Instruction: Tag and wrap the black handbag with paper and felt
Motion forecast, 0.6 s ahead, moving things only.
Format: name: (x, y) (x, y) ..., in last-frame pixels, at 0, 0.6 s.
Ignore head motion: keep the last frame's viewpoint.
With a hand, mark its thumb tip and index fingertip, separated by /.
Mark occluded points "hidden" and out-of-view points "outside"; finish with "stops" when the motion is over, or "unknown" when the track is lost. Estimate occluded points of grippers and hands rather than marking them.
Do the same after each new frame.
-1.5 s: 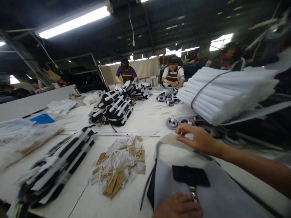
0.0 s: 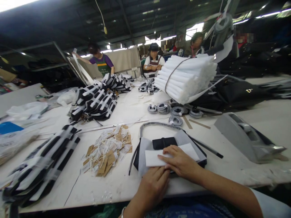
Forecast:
left hand: (166, 178)/(171, 170) (175, 181)/(172, 156)
right hand: (166, 165)/(158, 157) (173, 161)/(165, 159)

